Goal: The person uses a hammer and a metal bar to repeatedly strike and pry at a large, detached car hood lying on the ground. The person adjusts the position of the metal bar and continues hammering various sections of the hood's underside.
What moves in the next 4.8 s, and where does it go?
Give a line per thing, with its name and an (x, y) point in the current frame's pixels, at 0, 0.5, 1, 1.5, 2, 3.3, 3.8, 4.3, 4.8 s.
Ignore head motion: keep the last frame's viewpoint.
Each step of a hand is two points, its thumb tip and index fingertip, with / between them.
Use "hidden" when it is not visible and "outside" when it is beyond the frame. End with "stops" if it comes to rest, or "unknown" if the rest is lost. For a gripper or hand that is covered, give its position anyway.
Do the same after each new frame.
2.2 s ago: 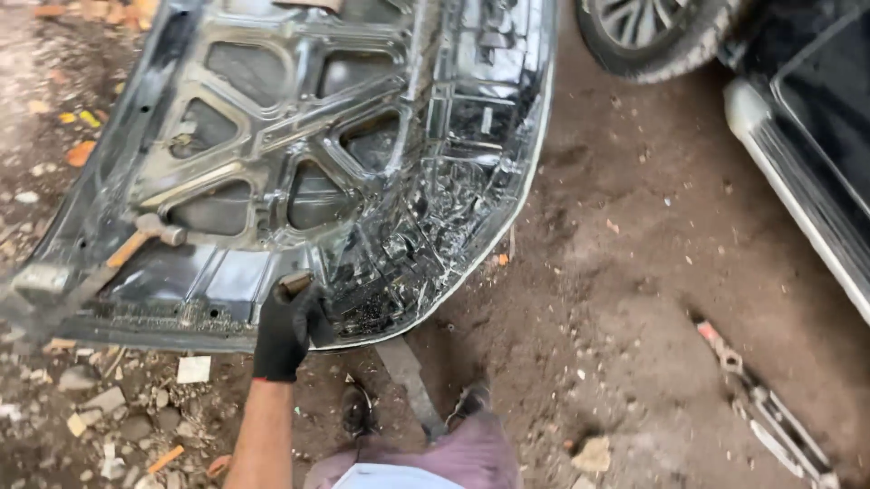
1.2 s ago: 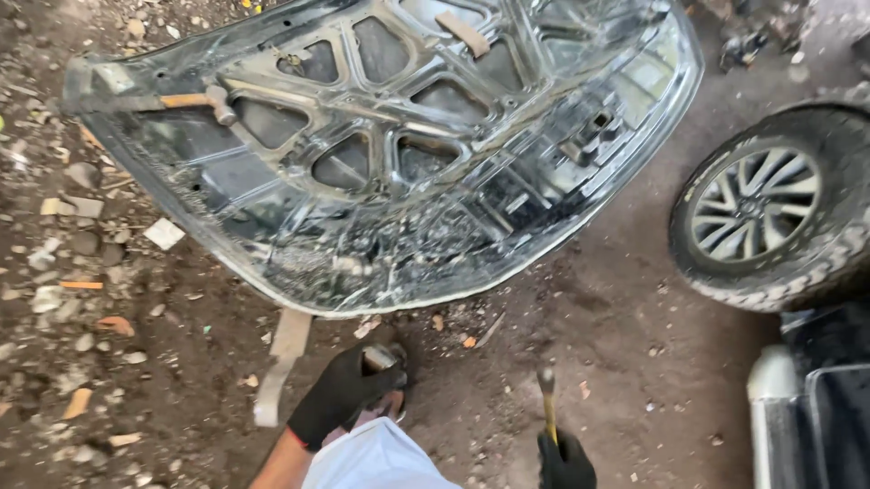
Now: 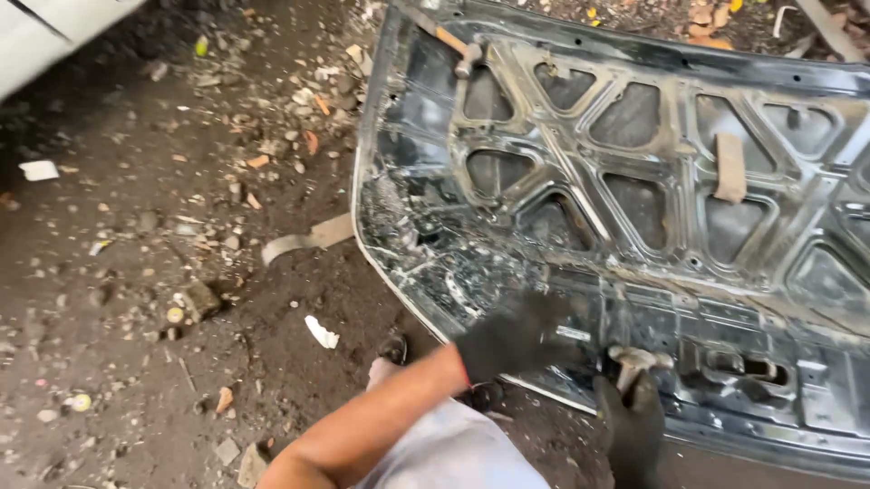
yellow-handled hammer with black grip: (627, 387) (621, 397) (628, 412) (638, 390) (635, 424) stops
long flat metal bar: (313, 239) (260, 267) (338, 308) (414, 390) (416, 388) (357, 405) (364, 395) (357, 388) (355, 383)
short steel block chisel: (598, 374) (603, 368) (611, 372) (610, 366) (573, 364) (583, 373) stops
left hand: (566, 351)/(568, 309) (323, 276)/(316, 227) (322, 330)/(320, 300) (378, 421)/(375, 393) (375, 422)/(371, 393) (337, 423)/(344, 421) (366, 416)/(362, 428) (350, 423)/(352, 427) (329, 435)/(332, 424)
right hand: (602, 388)/(613, 371) (581, 373)/(602, 383) (587, 370)/(609, 378) (590, 373)/(617, 367) (571, 370)/(586, 354) (421, 350)/(419, 344) (425, 345)/(428, 338) (393, 350)/(395, 345) (365, 372)/(366, 373)

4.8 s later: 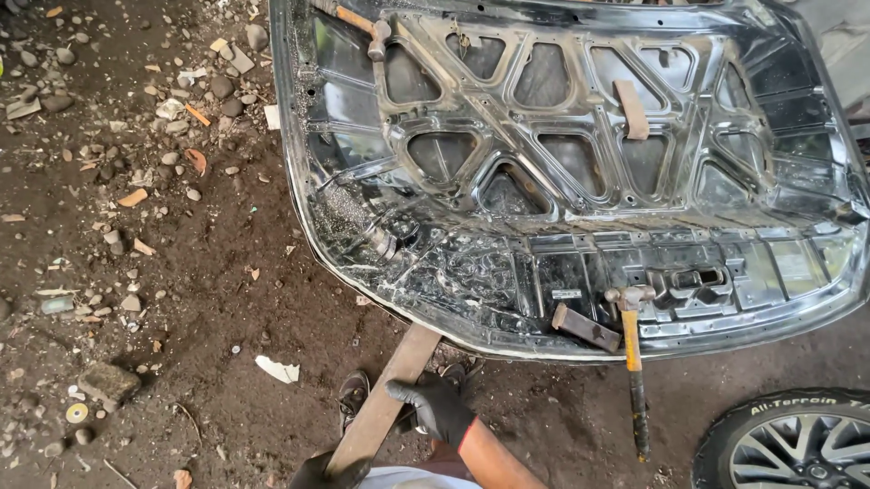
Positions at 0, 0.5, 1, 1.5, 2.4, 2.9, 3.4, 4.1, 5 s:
long flat metal bar: (385, 401) (386, 397) (368, 405) (395, 481) hidden hidden hidden (422, 410) (422, 389)
right hand: (392, 386)/(390, 388) (393, 386)/(395, 394) (362, 477)/(353, 422) outside/(451, 487) unknown

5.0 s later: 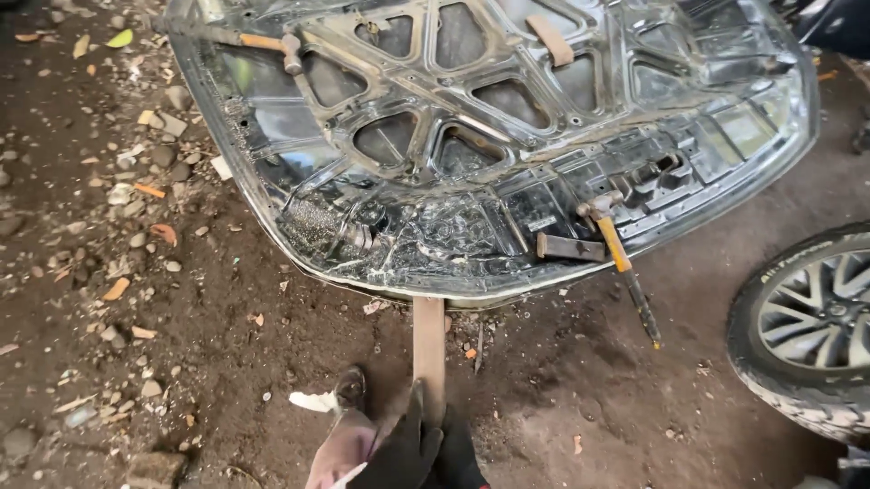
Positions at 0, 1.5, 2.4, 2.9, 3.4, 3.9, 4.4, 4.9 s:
long flat metal bar: (430, 367) (432, 364) (441, 359) (440, 348) (436, 350) (432, 360) (441, 441) (444, 447)
short steel block chisel: (571, 249) (570, 254) (561, 272) (553, 265) (547, 262) (482, 212) (451, 210) (451, 209)
left hand: (430, 428)/(415, 389) (459, 389)/(414, 373) (460, 365)/(429, 357) (457, 352)/(428, 344) (460, 349)/(416, 332) (460, 341)/(415, 332) (460, 340)/(434, 343) (465, 337)/(421, 337)
right hand: (435, 410)/(423, 406) (575, 275)/(577, 258) (565, 277)/(565, 255) (549, 263)/(540, 246) (550, 267)/(548, 249) (481, 204)/(481, 200) (451, 212)/(441, 206) (454, 209)/(448, 214)

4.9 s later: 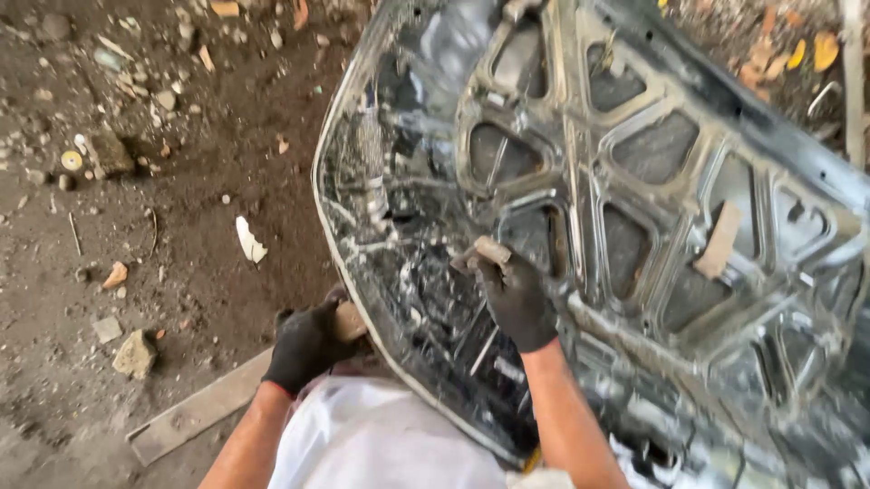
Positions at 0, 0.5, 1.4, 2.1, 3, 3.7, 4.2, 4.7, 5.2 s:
yellow-handled hammer with black grip: (533, 459) (533, 459) (533, 459) (542, 455) (574, 410) (474, 271) (447, 283) (469, 290) (464, 282)
long flat metal bar: (245, 383) (250, 383) (232, 400) (340, 324) (289, 350) (237, 384) (243, 385) stops
short steel block chisel: (483, 254) (486, 237) (510, 277) (510, 383) stops
left hand: (368, 341)/(346, 297) (368, 341)/(346, 303) (360, 347)/(343, 309) (362, 340)/(344, 314) (371, 339)/(360, 307) (319, 367)/(305, 323) (321, 368)/(310, 340) stops
right hand: (480, 258)/(473, 255) (480, 248)/(480, 234) (510, 284)/(511, 269) (560, 410)/(573, 422) (560, 417)/(554, 413) (495, 288)/(502, 279) (478, 293)/(482, 284) (495, 301)/(495, 289) (497, 291)/(496, 287)

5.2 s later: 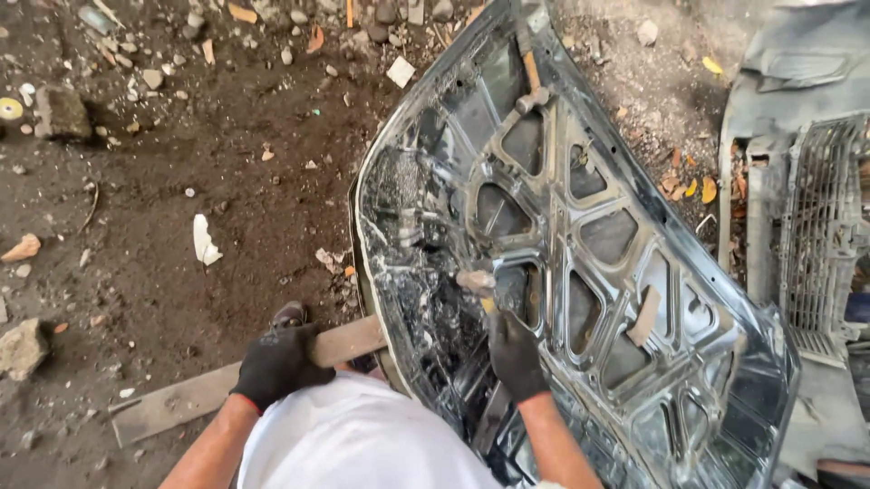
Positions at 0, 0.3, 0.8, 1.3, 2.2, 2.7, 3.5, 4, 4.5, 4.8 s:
yellow-handled hammer with black grip: (488, 304) (490, 303) (519, 314) (505, 312) (510, 313) (505, 304) (503, 296) (501, 312) (508, 321) (516, 322)
long flat metal bar: (247, 379) (239, 384) (252, 403) (263, 403) (273, 401) (274, 408) (267, 407) (271, 400) stops
left hand: (330, 374)/(319, 343) (334, 375)/(324, 341) (345, 381)/(335, 337) (367, 374)/(353, 335) (383, 364)/(358, 333) (381, 366)/(355, 331) (378, 366)/(352, 343) (379, 359)/(356, 328) (381, 355)/(355, 337) (380, 354)/(356, 323)
right hand: (503, 319)/(499, 316) (504, 323)/(499, 323) (530, 333)/(522, 333) (515, 335)/(511, 327) (512, 330)/(505, 328) (511, 315)/(503, 315) (512, 312)/(503, 318) (512, 326)/(509, 331) (514, 329)/(508, 325) (523, 332)/(519, 341)

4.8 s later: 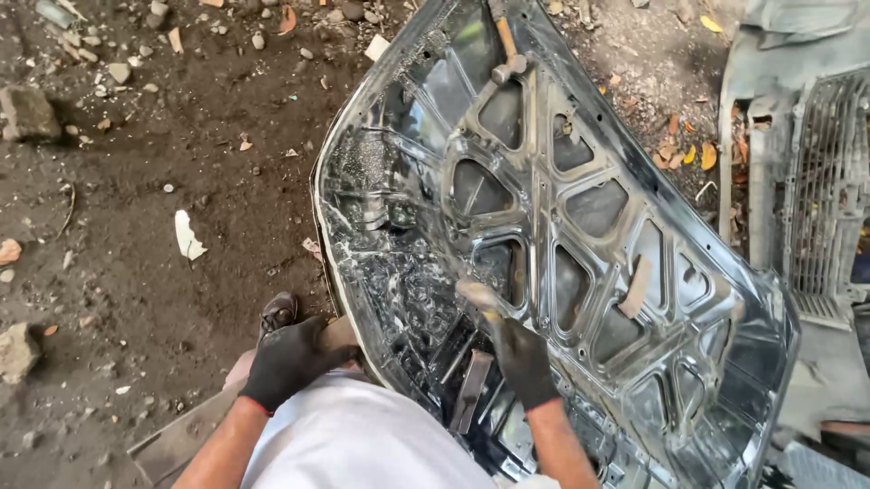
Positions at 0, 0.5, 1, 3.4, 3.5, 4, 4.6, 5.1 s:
yellow-handled hammer with black grip: (491, 315) (494, 313) (476, 300) (507, 315) (508, 333) (509, 348) (508, 301) (497, 299)
long flat metal bar: (242, 405) (239, 402) (242, 398) (265, 367) (262, 362) (231, 374) (268, 376) (307, 360)
left hand: (354, 354)/(331, 323) (355, 354)/(332, 327) (351, 346)/(325, 334) (352, 336)/(350, 310) (350, 331)/(345, 301) (327, 341)/(327, 304) (353, 358)/(345, 318) (348, 370)/(331, 315)
right hand: (503, 323)/(501, 332) (499, 318)/(494, 322) (488, 308)/(487, 310) (511, 374)/(513, 366) (514, 359)/(514, 357) (511, 370)/(510, 367) (512, 318)/(507, 316) (498, 316)/(496, 316)

